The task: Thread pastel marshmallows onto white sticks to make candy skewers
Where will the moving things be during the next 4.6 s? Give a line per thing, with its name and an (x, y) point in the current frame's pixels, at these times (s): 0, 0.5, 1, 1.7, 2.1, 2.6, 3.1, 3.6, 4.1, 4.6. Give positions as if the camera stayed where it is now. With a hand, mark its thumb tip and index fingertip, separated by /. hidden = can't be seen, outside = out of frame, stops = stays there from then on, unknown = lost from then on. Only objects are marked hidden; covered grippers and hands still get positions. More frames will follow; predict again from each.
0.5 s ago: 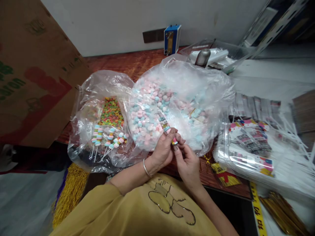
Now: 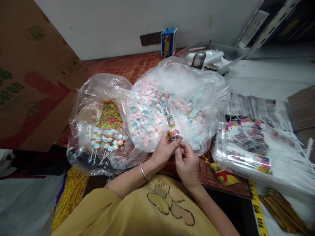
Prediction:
marshmallow skewer in a printed clear wrapper: (171, 126) (174, 126) (176, 125) (175, 123) (162, 129) (163, 122) (170, 123) (174, 123) (175, 126) (174, 128)
left hand: (181, 139)/(175, 135) (170, 138)/(172, 135) (173, 140)/(172, 136) (177, 145)/(178, 144) (168, 125)/(168, 119) (172, 132)/(178, 137) (177, 137)/(183, 132) (182, 139)/(185, 138) (180, 144)/(183, 142) (182, 142)/(184, 139)
right hand: (177, 146)/(175, 147) (175, 149)/(172, 146) (176, 149)/(176, 147) (176, 148)/(175, 146) (174, 148)/(172, 145) (174, 149)/(171, 147) (176, 150)/(179, 136) (179, 152)/(176, 143) (180, 151)/(177, 150) (180, 145)/(179, 150)

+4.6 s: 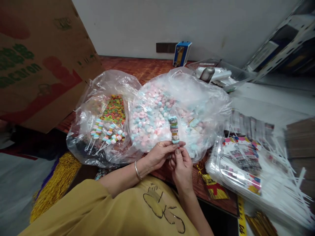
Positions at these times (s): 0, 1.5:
marshmallow skewer in a printed clear wrapper: (174, 132) (157, 130)
left hand: (180, 146)/(182, 144) (163, 146)/(158, 144)
right hand: (177, 149)/(175, 154) (166, 167)/(161, 171)

